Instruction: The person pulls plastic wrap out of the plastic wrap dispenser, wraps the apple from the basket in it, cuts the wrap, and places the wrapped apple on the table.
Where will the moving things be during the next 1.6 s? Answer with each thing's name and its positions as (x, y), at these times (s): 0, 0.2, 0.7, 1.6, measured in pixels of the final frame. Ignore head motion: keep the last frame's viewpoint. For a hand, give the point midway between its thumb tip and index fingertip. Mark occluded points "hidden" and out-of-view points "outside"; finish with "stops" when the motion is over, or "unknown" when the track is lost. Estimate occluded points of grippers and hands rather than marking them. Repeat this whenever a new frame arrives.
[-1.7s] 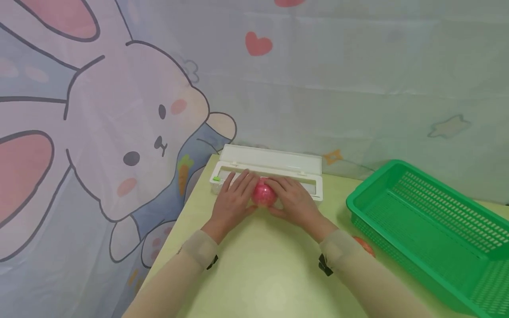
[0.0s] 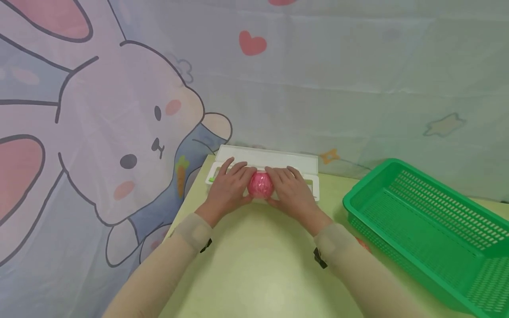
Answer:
pink-red apple: (260, 185) (262, 182) (263, 169) (262, 151)
left hand: (261, 180) (261, 177) (262, 167) (262, 151)
right hand: (273, 182) (274, 179) (274, 168) (274, 152)

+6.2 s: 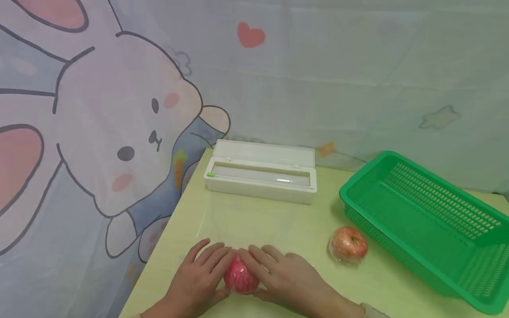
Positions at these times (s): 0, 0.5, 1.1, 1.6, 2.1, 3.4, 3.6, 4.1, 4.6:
pink-red apple: (241, 274) (247, 278) (248, 278) (247, 279) (243, 279) (245, 281) stops
clear plastic wrap sheet: (249, 228) (251, 231) (253, 233) (252, 234) (252, 236) (253, 238) (254, 238) (257, 239) (257, 235)
left hand: (242, 260) (244, 265) (245, 259) (244, 265) (249, 280) (257, 268) stops
right hand: (253, 263) (263, 277) (273, 271) (277, 272) (279, 275) (297, 264) (300, 271) (308, 283) (270, 272)

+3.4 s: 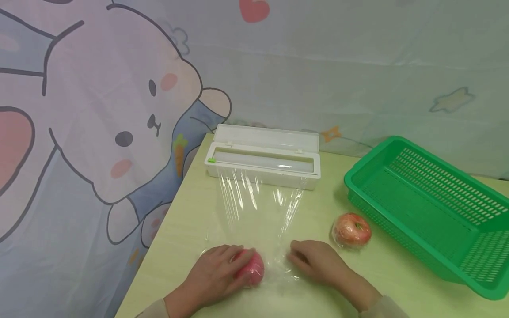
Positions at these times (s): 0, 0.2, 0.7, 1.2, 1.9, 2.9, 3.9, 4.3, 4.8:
pink-red apple: (248, 268) (248, 267) (249, 268) (251, 268) (249, 264) (253, 258) (252, 248) (252, 246) (254, 242)
clear plastic wrap sheet: (255, 226) (256, 226) (260, 227) (260, 223) (258, 220) (258, 216) (258, 211) stops
left hand: (260, 255) (260, 256) (261, 255) (262, 256) (255, 247) (254, 248) (253, 240) (254, 237) (257, 237)
right hand: (299, 251) (303, 258) (311, 269) (273, 259) (261, 260) (266, 248) (263, 241) (264, 238) (264, 232)

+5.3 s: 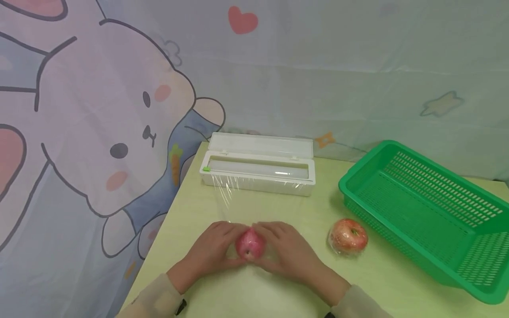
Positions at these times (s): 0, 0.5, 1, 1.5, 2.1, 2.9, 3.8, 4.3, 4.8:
pink-red apple: (251, 245) (250, 236) (252, 231) (254, 225) (255, 219) (255, 211) (256, 211) (255, 213) (254, 218)
clear plastic wrap sheet: (256, 212) (256, 210) (254, 207) (256, 204) (257, 200) (257, 197) (258, 196) (257, 196) (257, 200)
left hand: (256, 239) (255, 228) (254, 224) (257, 222) (258, 215) (258, 207) (259, 207) (257, 209) (254, 214)
right hand: (261, 236) (263, 232) (260, 226) (262, 220) (264, 213) (266, 208) (267, 207) (266, 209) (264, 213)

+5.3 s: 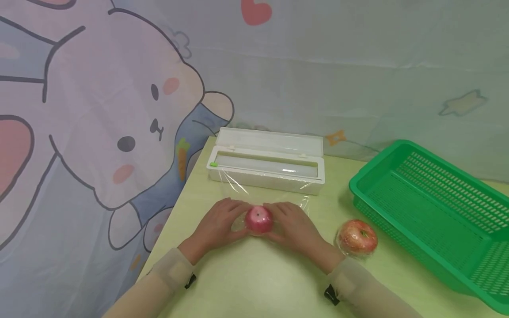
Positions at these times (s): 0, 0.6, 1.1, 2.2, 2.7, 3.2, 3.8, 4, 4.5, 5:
left hand: (259, 215) (224, 168) stops
right hand: (270, 215) (250, 177) (235, 168) (225, 164) (227, 163) (235, 162) (248, 165) (258, 166) (281, 168) (302, 172)

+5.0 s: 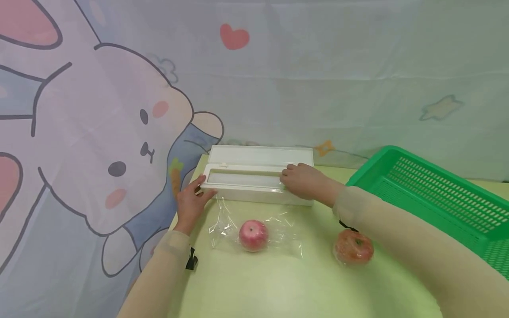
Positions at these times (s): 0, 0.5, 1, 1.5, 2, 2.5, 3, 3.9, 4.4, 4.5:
clear plastic wrap sheet: (255, 226) (255, 226) (255, 226) (255, 226) (252, 226) (248, 232) (245, 234) (247, 234) (250, 238) (250, 238)
left hand: (221, 182) (221, 182) (222, 182) (221, 182) (221, 190) (216, 204) (213, 225) (215, 238) (251, 216) (254, 216)
right hand: (293, 182) (312, 184) (297, 189) (293, 188) (293, 188) (295, 200) (296, 220) (295, 232) (266, 217) (265, 217)

